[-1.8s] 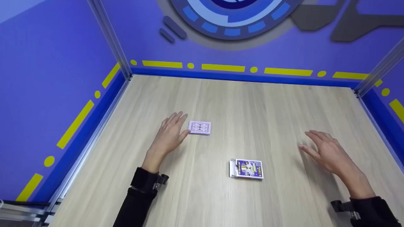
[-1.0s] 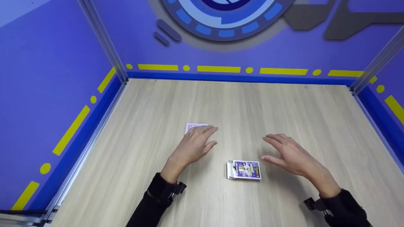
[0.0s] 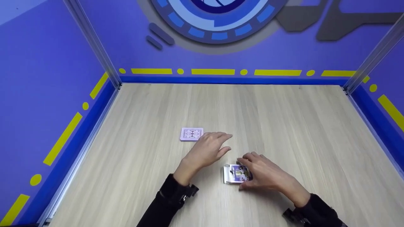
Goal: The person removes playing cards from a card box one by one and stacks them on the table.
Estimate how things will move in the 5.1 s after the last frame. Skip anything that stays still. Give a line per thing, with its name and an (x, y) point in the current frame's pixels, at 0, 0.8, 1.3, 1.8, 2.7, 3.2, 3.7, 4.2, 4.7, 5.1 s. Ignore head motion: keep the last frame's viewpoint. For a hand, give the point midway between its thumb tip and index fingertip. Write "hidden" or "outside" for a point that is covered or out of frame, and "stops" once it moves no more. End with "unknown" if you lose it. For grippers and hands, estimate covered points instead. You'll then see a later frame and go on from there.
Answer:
purple card box: (241, 174) (240, 165) (244, 143) (244, 130) stops
left hand: (233, 144) (229, 136) (235, 135) (235, 128) (232, 125) (233, 126) (231, 126) (224, 122) (231, 131) (225, 127)
right hand: (241, 175) (242, 168) (243, 147) (244, 134) (244, 131) stops

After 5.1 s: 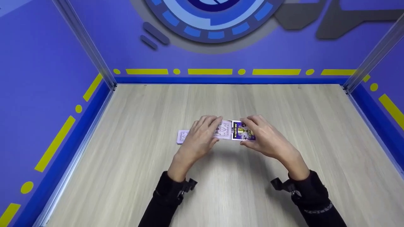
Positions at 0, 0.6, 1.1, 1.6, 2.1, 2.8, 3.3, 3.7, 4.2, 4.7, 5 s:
purple card box: (244, 131) (250, 125) (250, 126) (249, 127) (249, 127) (249, 127) (248, 127) (246, 129) (241, 132) stops
pink-backed playing card: (222, 129) (189, 126) (194, 133) (195, 136) (196, 136) (195, 135) (195, 136) (191, 135) stops
left hand: (222, 130) (190, 128) (193, 135) (194, 136) (194, 137) (194, 137) (195, 138) (207, 125) (228, 131) (228, 132) (225, 130)
right hand: (243, 134) (252, 130) (250, 131) (249, 132) (249, 132) (250, 132) (251, 131) (248, 131) (242, 136) stops

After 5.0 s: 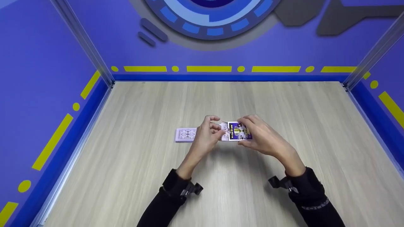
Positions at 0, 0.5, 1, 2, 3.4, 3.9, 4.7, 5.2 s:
pink-backed playing card: (224, 131) (223, 130) (219, 127) (210, 124) (193, 134) (193, 134) (189, 134) (187, 134)
left hand: (224, 128) (219, 123) (218, 124) (209, 128) (191, 135) (192, 135) (207, 119) (228, 129)

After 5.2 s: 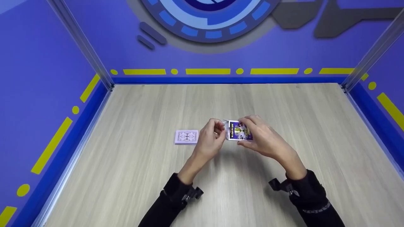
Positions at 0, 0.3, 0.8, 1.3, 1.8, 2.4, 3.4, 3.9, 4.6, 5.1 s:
purple card box: (241, 131) (239, 132) (239, 133) (241, 132) (241, 132) (242, 132) (253, 125) (251, 126) stops
pink-backed playing card: hidden hidden (224, 133) (221, 132) (222, 131) (221, 132) (188, 130) (191, 135) stops
left hand: (227, 131) (228, 132) (226, 132) (219, 129) (227, 141) (222, 134) (187, 132) (189, 137) stops
right hand: (241, 135) (238, 136) (238, 137) (241, 136) (241, 136) (241, 136) (254, 130) (252, 131) stops

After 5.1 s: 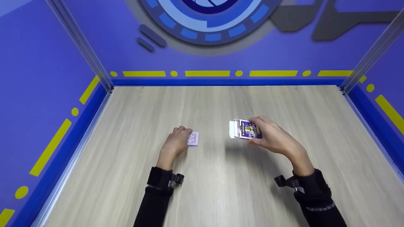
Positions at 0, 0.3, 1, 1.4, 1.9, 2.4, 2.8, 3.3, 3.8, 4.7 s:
purple card box: (249, 129) (249, 129) (248, 130) (241, 135) (239, 135) (242, 133) (243, 132) (243, 132) (242, 134) (246, 129)
pink-backed playing card: (193, 138) (192, 138) (187, 138) (184, 138) (184, 138) (184, 138) (184, 138) (184, 138) (184, 138) hidden
pink-backed playing card: hidden hidden hidden hidden (223, 135) (221, 133) (221, 132) (221, 133) (220, 134) (196, 128)
left hand: (191, 138) (191, 139) (207, 125) (227, 135) (225, 134) (221, 130) (222, 132) (224, 135) (223, 138) (194, 131)
right hand: (250, 134) (250, 134) (250, 134) (241, 139) (239, 140) (242, 137) (243, 136) (243, 136) (242, 138) (247, 135)

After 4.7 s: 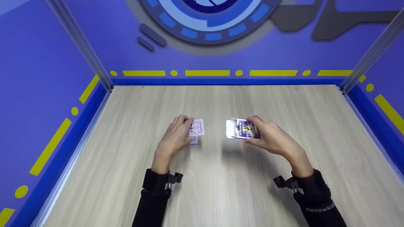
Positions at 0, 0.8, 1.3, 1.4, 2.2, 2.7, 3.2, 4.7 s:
pink-backed playing card: (196, 127) (190, 135) (192, 136) (193, 137) (195, 139) (195, 139) (196, 137) (185, 137)
left hand: (194, 130) (187, 137) (197, 138) (200, 138) (201, 141) (203, 143) (203, 139) (228, 136)
right hand: (247, 134) (248, 133) (247, 133) (247, 133) (247, 134) (247, 134) (247, 134) (241, 139)

